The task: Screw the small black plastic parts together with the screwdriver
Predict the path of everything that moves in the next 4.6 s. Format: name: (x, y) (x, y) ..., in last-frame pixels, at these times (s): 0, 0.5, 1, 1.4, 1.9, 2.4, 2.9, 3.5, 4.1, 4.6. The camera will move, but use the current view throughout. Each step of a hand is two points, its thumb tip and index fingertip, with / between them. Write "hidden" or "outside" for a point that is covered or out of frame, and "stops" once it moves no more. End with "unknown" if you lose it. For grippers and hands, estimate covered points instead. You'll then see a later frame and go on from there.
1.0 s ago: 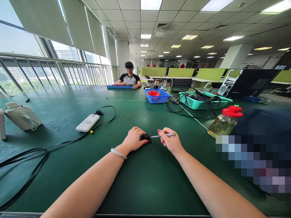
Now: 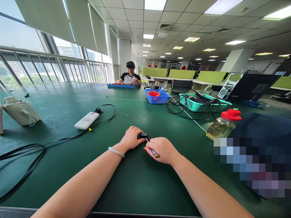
thin metal screwdriver: (152, 150) (152, 150) (154, 146) (162, 130) (160, 136) (160, 136) (155, 141) (156, 140) (160, 136) (167, 128)
left hand: (144, 139)/(144, 134) (144, 139)/(144, 134) (145, 140)/(143, 134) (145, 142)/(145, 134) (144, 142)/(146, 135) (145, 143)/(146, 134) (145, 143)/(146, 134) (145, 142)/(147, 132) (145, 140)/(148, 131) (136, 134)/(138, 128)
right hand: (146, 147)/(151, 152) (146, 148)/(151, 153) (148, 142)/(150, 148) (159, 127)/(156, 130) (156, 133)/(153, 138) (156, 130)/(153, 138) (152, 139)/(150, 144) (151, 136)/(149, 143) (155, 132)/(152, 137) (165, 126)/(164, 127)

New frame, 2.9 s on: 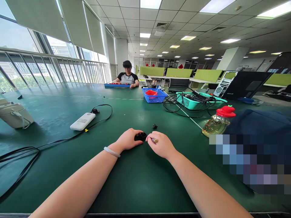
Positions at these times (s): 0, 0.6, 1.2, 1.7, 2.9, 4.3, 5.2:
thin metal screwdriver: (153, 140) (153, 139) (157, 135) (165, 127) (166, 132) (163, 134) (163, 133)
black plastic housing: (141, 137) (141, 136) (143, 136) (144, 137) (145, 140) (69, 143) (69, 145)
flat black plastic cover: hidden hidden hidden (137, 131) (125, 139) hidden hidden
left hand: (142, 142)/(144, 133) (143, 141)/(145, 131) (143, 139)/(146, 131) (134, 134)/(136, 128) (149, 144)/(148, 138) (68, 136)/(74, 134) (67, 140)/(71, 139)
right hand: (149, 138)/(147, 144) (148, 136)/(146, 142) (152, 131)/(149, 137) (162, 125)/(161, 126) (168, 125)/(165, 130) (166, 124)/(161, 132) (165, 124)/(161, 132)

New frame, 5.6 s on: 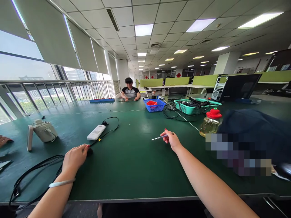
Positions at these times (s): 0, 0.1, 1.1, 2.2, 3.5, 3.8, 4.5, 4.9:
black plastic housing: (90, 152) (89, 153) (89, 153) (89, 152) (149, 141) stops
left hand: (88, 146)/(88, 147) (81, 148)/(80, 152) (81, 145)/(82, 142) (94, 151)/(94, 143) (150, 142)/(148, 137) stops

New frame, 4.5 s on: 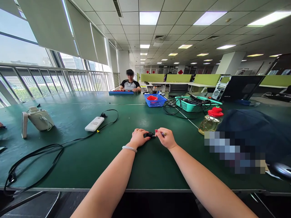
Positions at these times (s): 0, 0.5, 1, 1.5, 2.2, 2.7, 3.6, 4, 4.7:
thin metal screwdriver: (160, 134) (160, 134) (156, 137) (157, 136) (159, 134) (150, 144) (162, 131) (163, 131) (166, 127)
right hand: (156, 130)/(156, 138) (156, 130)/(156, 137) (152, 135)/(153, 139) (152, 133)/(153, 139) (154, 131)/(154, 137) (144, 145)/(148, 145) (159, 125)/(159, 132) (162, 123)/(161, 131) (162, 124)/(163, 125)

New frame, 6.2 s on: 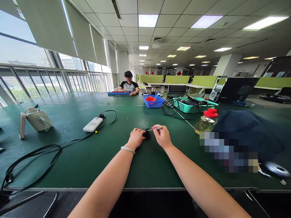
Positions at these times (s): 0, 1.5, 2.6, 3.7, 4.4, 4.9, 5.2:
black plastic housing: (146, 135) (146, 135) (146, 135) (109, 143) (87, 144) (86, 141) (85, 141)
flat black plastic cover: hidden (140, 133) hidden hidden (81, 134) hidden hidden
left hand: (144, 138)/(146, 133) (139, 133)/(138, 134) (150, 138)/(149, 134) (114, 144)/(114, 142) (91, 132)/(88, 127) (94, 138)/(94, 136) (90, 140)/(90, 138)

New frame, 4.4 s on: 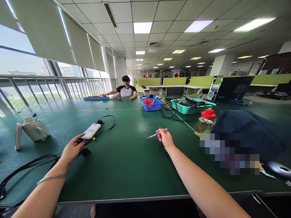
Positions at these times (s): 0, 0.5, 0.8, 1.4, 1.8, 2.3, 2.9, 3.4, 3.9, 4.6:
flat black plastic cover: (79, 142) hidden hidden hidden hidden hidden hidden (76, 148) stops
left hand: (89, 140)/(86, 134) (92, 146)/(92, 143) (89, 147)/(89, 145) (81, 144)/(83, 142) (85, 145)/(85, 141) (83, 147)/(85, 143) (80, 147)/(84, 145) (79, 148)/(84, 144) (78, 148)/(84, 144) (82, 147)/(84, 145)

